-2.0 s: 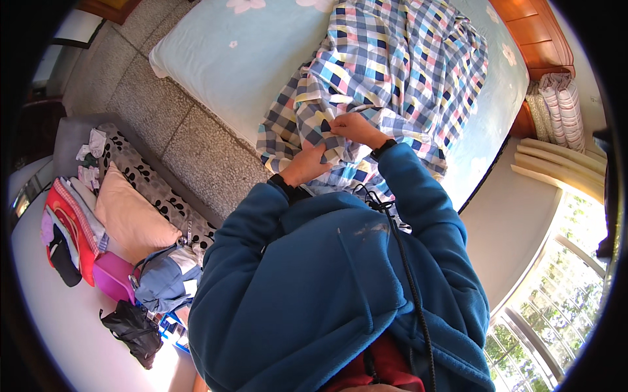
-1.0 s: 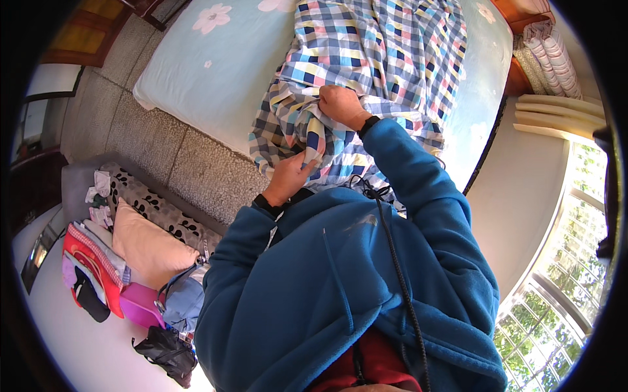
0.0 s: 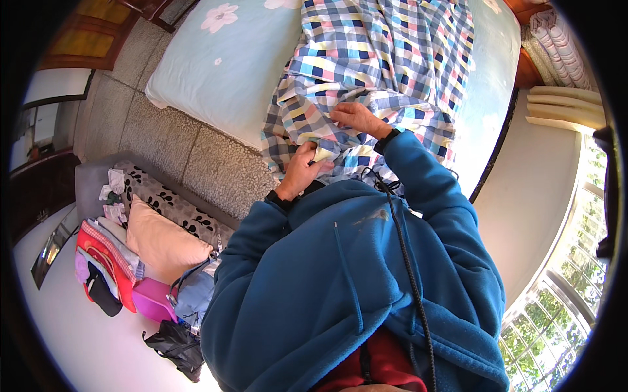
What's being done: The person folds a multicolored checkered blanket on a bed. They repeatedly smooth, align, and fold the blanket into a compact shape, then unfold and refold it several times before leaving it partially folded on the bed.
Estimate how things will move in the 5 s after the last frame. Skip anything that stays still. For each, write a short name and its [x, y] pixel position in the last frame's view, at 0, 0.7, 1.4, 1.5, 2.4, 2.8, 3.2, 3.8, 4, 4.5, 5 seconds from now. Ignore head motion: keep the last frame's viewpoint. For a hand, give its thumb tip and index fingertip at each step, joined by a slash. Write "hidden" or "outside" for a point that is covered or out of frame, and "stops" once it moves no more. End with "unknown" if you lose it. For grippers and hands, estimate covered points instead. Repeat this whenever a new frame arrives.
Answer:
multicolored checkered blanket: [368, 80] [372, 86] [386, 94] [382, 100] [399, 69] [397, 72] [399, 74] [401, 82] [401, 85] [408, 93] [585, 152]
left hand: [330, 161]/[331, 153] [334, 171]/[335, 167] [249, 133]/[255, 128] [244, 134]/[251, 130] [273, 182]/[274, 173] [258, 169]/[259, 167] [245, 160]/[246, 159] [229, 134]/[238, 134] [228, 145]/[240, 146] [220, 101]/[227, 104] unknown
right hand: [332, 117]/[333, 118] [340, 121]/[337, 118] [450, 150]/[448, 147] [458, 158]/[456, 156] [435, 137]/[439, 141] [440, 132]/[434, 136] [440, 129]/[430, 129] [444, 142]/[441, 143] [451, 165]/[448, 170] [475, 167]/[472, 171] [604, 234]/[607, 232]

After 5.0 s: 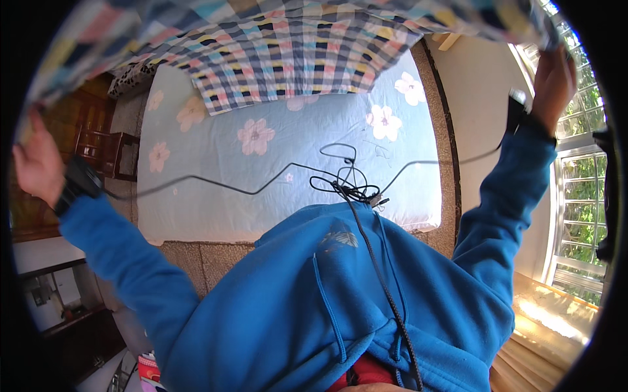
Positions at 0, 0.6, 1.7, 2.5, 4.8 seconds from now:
multicolored checkered blanket: [294, 44] [301, 128] [305, 143] [306, 144] [263, 76]
right hand: [541, 47]/[542, 40] [395, 194]/[400, 196] [399, 195]/[396, 200] [406, 196]/[406, 205] [384, 137]/[384, 136]

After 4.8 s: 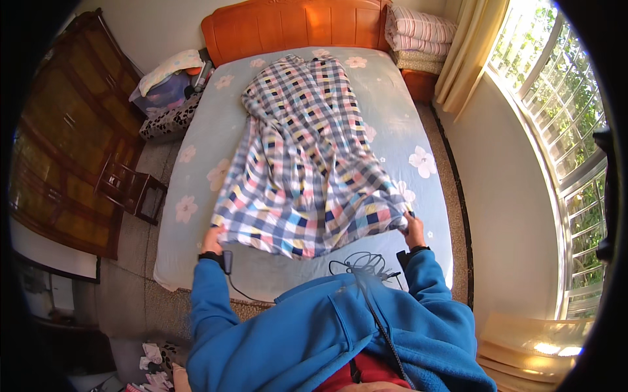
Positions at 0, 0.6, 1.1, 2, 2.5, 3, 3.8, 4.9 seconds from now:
multicolored checkered blanket: [307, 155] [309, 165] [309, 172] [308, 170] [309, 165] [312, 161] [313, 165] [314, 152]
left hand: [219, 218]/[220, 216] [242, 233]/[240, 233] [236, 248]/[234, 250] [231, 245]/[230, 245] [228, 257]/[221, 256] [242, 249]/[239, 253] [237, 253]/[231, 255] [211, 167]/[215, 162]
right hand: [405, 211]/[404, 210] [391, 232]/[390, 235] [388, 244]/[389, 247] [388, 243]/[388, 246] [380, 260]/[382, 261] [378, 257]/[379, 259] [383, 251]/[382, 251] [399, 176]/[398, 178]

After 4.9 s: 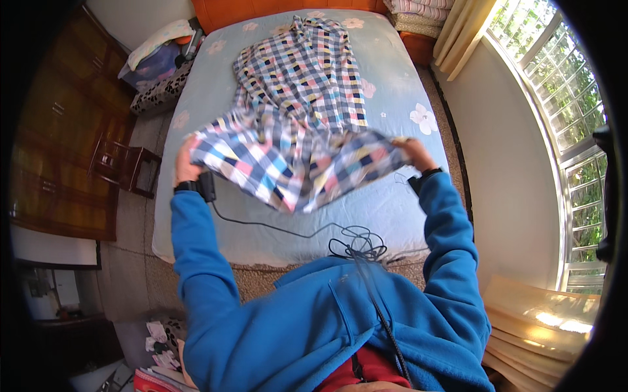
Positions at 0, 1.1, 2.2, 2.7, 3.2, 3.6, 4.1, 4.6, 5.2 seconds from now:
multicolored checkered blanket: [299, 118] [318, 140] [285, 36] [301, 113] [298, 129] [301, 148] [307, 129] stops
left hand: [191, 140]/[196, 135] [255, 274]/[249, 277] [147, 51]/[156, 49] [224, 183]/[225, 188] [191, 180]/[194, 183] [216, 226]/[212, 225] [254, 232]/[253, 233] [337, 238]/[336, 237] [384, 219]/[382, 219]
right hand: [393, 145]/[393, 146] [399, 282]/[398, 286] [398, 80]/[397, 78] [370, 194]/[373, 198] [394, 191]/[395, 191] [369, 238]/[374, 236] [397, 272]/[396, 273] [496, 281]/[494, 277] [559, 258]/[564, 251]

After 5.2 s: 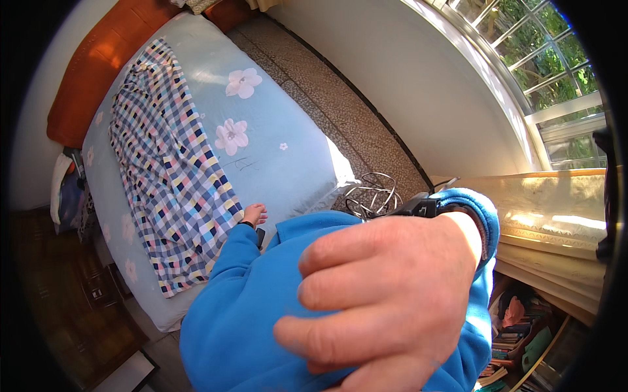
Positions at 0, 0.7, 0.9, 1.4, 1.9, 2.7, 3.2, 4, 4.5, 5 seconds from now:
multicolored checkered blanket: [165, 167] [165, 167] [165, 167] [165, 167] [165, 167] [165, 167] [165, 167] [165, 167] [171, 133] [173, 134]
left hand: [264, 206]/[264, 205] [318, 189]/[318, 191] [316, 188]/[316, 188] [311, 166]/[313, 166] [281, 135]/[282, 138] [254, 100]/[257, 105] [218, 75]/[221, 77] [210, 63]/[212, 65] [183, 73]/[185, 82] [187, 74]/[188, 86]
right hand: [297, 297]/[259, 304] [449, 69]/[442, 65] [428, 76]/[420, 76] [374, 31]/[370, 33] [315, 23]/[313, 28] [269, 14]/[268, 16] [225, 9]/[227, 11] [183, 42]/[182, 45] [146, 59]/[138, 59] [134, 75]/[133, 78]

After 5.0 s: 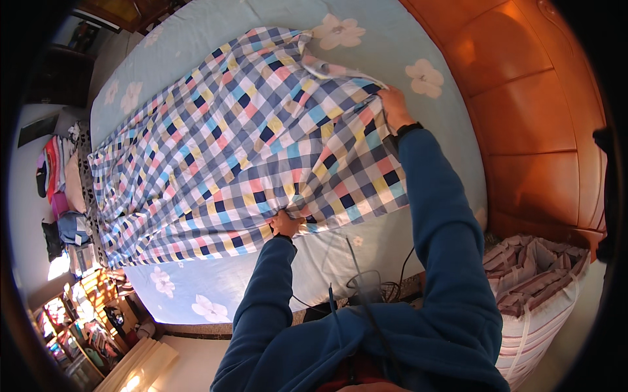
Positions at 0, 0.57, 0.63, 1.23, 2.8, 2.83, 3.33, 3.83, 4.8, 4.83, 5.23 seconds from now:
multicolored checkered blanket: [245, 152] [243, 154] [242, 154] [230, 157] [240, 163] [240, 163] [253, 168] [248, 168] [259, 174] [259, 173] [262, 168]
left hand: [305, 220]/[284, 215] [268, 186]/[278, 191] [242, 167]/[258, 163] [224, 119]/[227, 121] [280, 219]/[286, 213] [280, 219]/[287, 212] [268, 226]/[274, 218] [336, 204]/[339, 190] [352, 150]/[350, 146] [353, 147]/[351, 143] [335, 114]/[333, 108]
right hand: [375, 92]/[373, 88] [392, 125]/[383, 116] [391, 122]/[384, 115] [387, 140]/[386, 129] [406, 192]/[403, 188] [406, 192]/[403, 187] [399, 199]/[396, 194] [327, 199]/[336, 195] [375, 201]/[387, 184] [378, 201]/[388, 186] [418, 178]/[415, 177]

